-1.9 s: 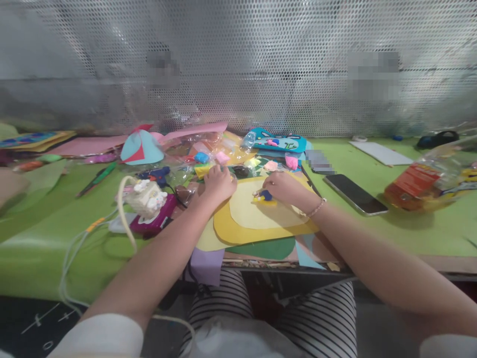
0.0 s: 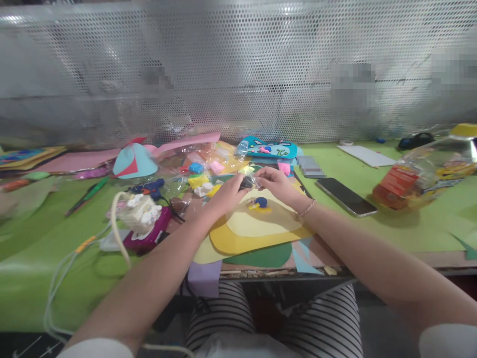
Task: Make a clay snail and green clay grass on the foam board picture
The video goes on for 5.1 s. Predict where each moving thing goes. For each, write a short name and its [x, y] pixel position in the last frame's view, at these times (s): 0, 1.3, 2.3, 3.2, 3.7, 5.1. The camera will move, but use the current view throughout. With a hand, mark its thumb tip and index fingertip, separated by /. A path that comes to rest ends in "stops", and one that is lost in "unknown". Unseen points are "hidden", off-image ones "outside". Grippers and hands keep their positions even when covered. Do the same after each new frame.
right hand: [255, 179]/[256, 179] [258, 182]/[258, 183] [255, 180]/[258, 178] [252, 176]/[267, 192] [251, 182]/[257, 192] [253, 182]/[254, 184]

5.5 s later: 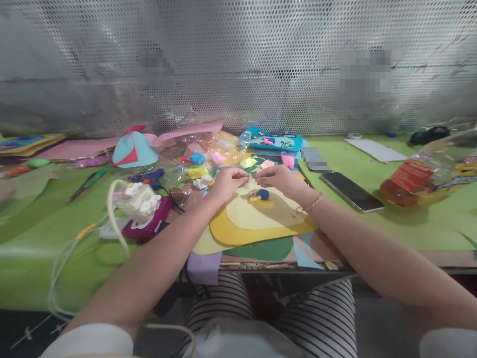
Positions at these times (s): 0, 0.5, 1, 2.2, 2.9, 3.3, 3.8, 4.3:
left hand: [250, 179]/[250, 179] [249, 179]/[248, 182] [249, 179]/[248, 183] [248, 179]/[247, 183] [251, 186]/[251, 189] [251, 189]/[251, 191] [250, 188]/[251, 189] [253, 182]/[252, 178]
right hand: [257, 184]/[254, 178] [258, 184]/[258, 186] [260, 186]/[251, 186] [266, 188]/[255, 190] [268, 188]/[254, 193] [268, 188]/[255, 193] [268, 188]/[255, 192] [260, 180]/[248, 180]

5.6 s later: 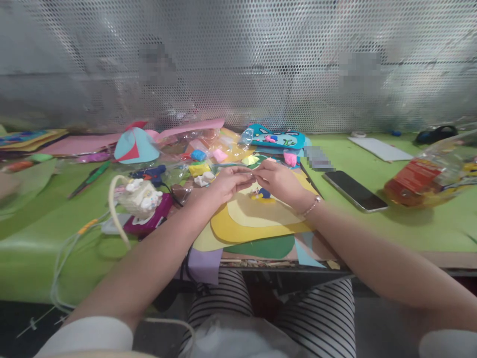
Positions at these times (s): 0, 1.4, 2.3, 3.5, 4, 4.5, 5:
left hand: [252, 176]/[250, 173] [250, 179]/[251, 169] [252, 179]/[255, 172] [241, 176]/[243, 168] [241, 177]/[243, 171] [254, 169]/[252, 167] [254, 166]/[252, 173]
right hand: [255, 176]/[251, 179] [263, 167]/[259, 169] [264, 171]/[262, 177] [262, 163]/[262, 165] [258, 170]/[259, 165] [257, 169]/[257, 166] [255, 172]/[254, 168]

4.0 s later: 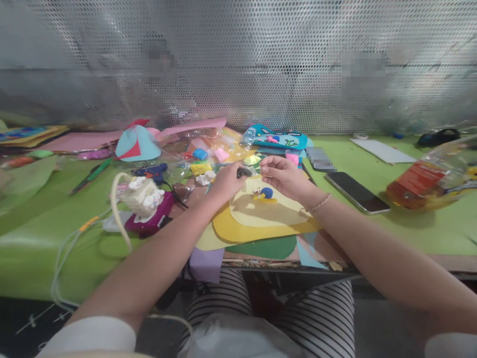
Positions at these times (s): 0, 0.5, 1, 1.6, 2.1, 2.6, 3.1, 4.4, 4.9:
black clay in plastic wrap: [243, 172] [242, 170] [241, 177] [240, 185] hidden hidden hidden hidden hidden
left hand: [243, 177]/[245, 171] [257, 169]/[254, 167] [257, 166]/[255, 173] [235, 154]/[238, 166] [251, 170]/[250, 177] [251, 176]/[249, 173] [250, 172]/[249, 172] [249, 179]/[244, 175] [246, 179]/[242, 177]
right hand: [261, 170]/[262, 165] [261, 169]/[261, 166] [259, 172]/[258, 168] [245, 218]/[238, 221] [241, 232]/[236, 231] [239, 230]/[235, 230] [244, 224]/[233, 229] [248, 196]/[242, 198] [257, 186]/[256, 192]

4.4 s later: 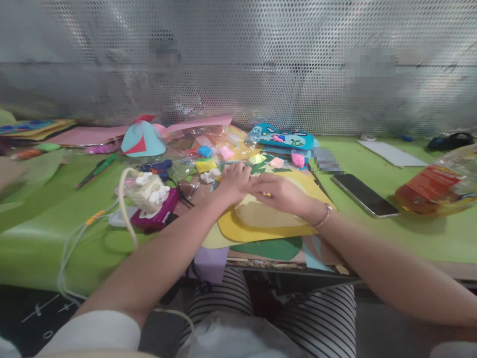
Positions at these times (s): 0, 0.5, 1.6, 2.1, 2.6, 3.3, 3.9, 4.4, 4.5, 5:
left hand: [254, 178]/[248, 174] [251, 177]/[246, 176] [246, 176]/[244, 174] [246, 176]/[244, 175] [250, 185]/[251, 188] [254, 194]/[250, 197] [253, 193]/[250, 196] [251, 192]/[248, 195] [249, 191]/[247, 195] [244, 188]/[244, 191]
right hand: [253, 195]/[247, 197] [262, 185]/[260, 191] [271, 186]/[259, 191] [271, 186]/[261, 192] [272, 186]/[265, 192] [269, 190]/[267, 193] [268, 190]/[268, 194] [268, 189]/[264, 193] stops

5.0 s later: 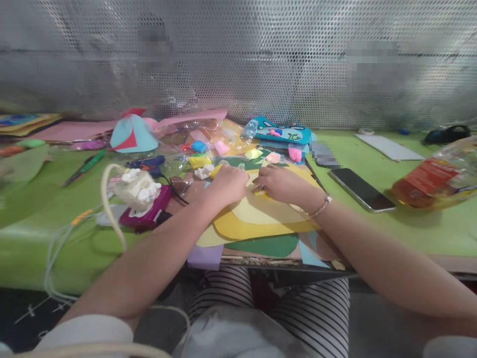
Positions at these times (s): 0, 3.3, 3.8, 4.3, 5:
small yellow clay lump: [216, 170] hidden hidden [233, 153] [260, 170]
left hand: [240, 184]/[240, 187] [230, 172]/[226, 159] [224, 175]/[223, 160] [237, 158]/[238, 144] [265, 175]/[271, 160]

